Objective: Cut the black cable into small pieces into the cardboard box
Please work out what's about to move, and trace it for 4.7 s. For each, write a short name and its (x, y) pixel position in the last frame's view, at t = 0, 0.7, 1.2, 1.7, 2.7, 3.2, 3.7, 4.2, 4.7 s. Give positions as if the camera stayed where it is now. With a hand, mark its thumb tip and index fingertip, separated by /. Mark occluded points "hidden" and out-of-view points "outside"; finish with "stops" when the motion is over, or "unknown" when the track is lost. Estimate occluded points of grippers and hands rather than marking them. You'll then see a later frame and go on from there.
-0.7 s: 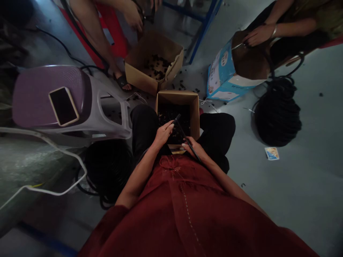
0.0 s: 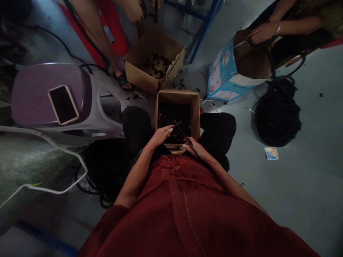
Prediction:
left hand: (172, 129)/(174, 126) (172, 132)/(175, 129) (173, 133)/(175, 132) (176, 129)/(178, 129) (177, 131)/(178, 133) (178, 130)/(177, 136) (175, 132)/(176, 129) (175, 131)/(176, 129) (175, 130)/(175, 135)

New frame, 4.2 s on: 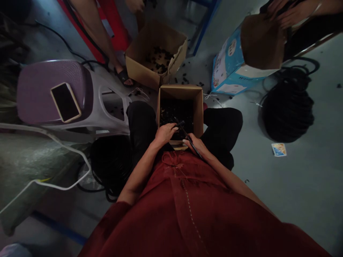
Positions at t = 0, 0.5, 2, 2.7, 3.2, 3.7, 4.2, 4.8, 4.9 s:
left hand: (177, 128)/(178, 125) (177, 127)/(178, 131) (177, 128)/(177, 133) (177, 129)/(178, 132) (176, 128)/(177, 126) (176, 127)/(177, 130) (175, 128)/(177, 131) (175, 127)/(176, 124) (175, 127)/(177, 125)

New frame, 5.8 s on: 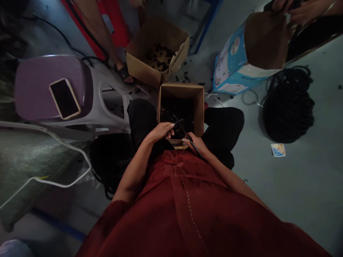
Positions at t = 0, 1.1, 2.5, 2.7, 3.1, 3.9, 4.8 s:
black-handled scissors: (187, 135) (187, 135) (193, 128) (194, 126) (204, 119) stops
black cable: (176, 125) (176, 126) (181, 131) (183, 134) (185, 131) (180, 131) (180, 130)
left hand: (175, 125)/(174, 132) (175, 127)/(174, 135) (179, 132)/(179, 136) (183, 136)/(180, 142) (181, 137)/(180, 140) (175, 143)/(177, 128) (173, 138)/(174, 131)
right hand: (184, 140)/(185, 138) (184, 140)/(185, 139) (188, 131)/(189, 130) (186, 131)/(188, 127) (194, 125)/(197, 119) stops

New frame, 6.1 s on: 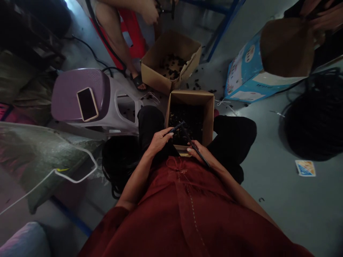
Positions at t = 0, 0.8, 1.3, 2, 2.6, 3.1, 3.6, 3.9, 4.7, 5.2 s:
black cable: (175, 128) (176, 132) (178, 131) (178, 132) (177, 131) (178, 131) (178, 132) (178, 132) (179, 133) (179, 136)
left hand: (173, 134)/(174, 128) (175, 136)/(178, 131) (176, 136)/(178, 133) (176, 134)/(178, 139) (177, 137)/(178, 134) (177, 136)/(177, 134) (177, 136)/(178, 138) (177, 137)/(179, 137) (177, 137)/(179, 139) (178, 140)/(180, 139)

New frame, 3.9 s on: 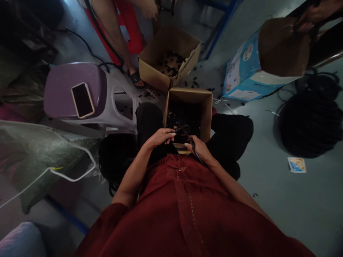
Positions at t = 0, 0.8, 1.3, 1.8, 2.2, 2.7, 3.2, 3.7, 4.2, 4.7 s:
left hand: (176, 134)/(178, 135) (176, 135)/(177, 136) (177, 137)/(178, 137) (174, 132)/(176, 129) (172, 130)/(175, 128) (175, 133)/(176, 129) (175, 133)/(177, 131) (175, 134)/(177, 131) (177, 132)/(179, 136) (178, 133)/(178, 137)
right hand: (186, 144)/(187, 139) (187, 145)/(188, 142) (187, 145)/(189, 143) (190, 145)/(191, 143) (189, 147)/(189, 145) (186, 148)/(186, 145) (185, 146)/(185, 145) (184, 145)/(183, 144) (184, 146)/(185, 142) (185, 147)/(185, 143)

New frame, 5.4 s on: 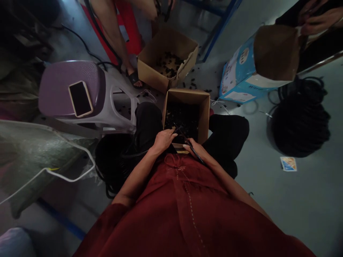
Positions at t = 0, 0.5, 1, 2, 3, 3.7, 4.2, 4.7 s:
black-handled scissors: (188, 143) (188, 142) (188, 142) (188, 142) (189, 141) (193, 139) (193, 137) (196, 137)
left hand: (177, 135)/(176, 135) (178, 133)/(178, 138) (178, 133)/(177, 139) (178, 136)/(177, 137) (178, 134)/(178, 140) (182, 136)/(184, 129) stops
right hand: (184, 146)/(185, 141) (185, 146)/(186, 142) (186, 146)/(187, 143) (184, 146)/(187, 145) (186, 146)/(188, 145) (189, 142)/(189, 143) (190, 141)/(190, 142) (192, 141)/(191, 143)

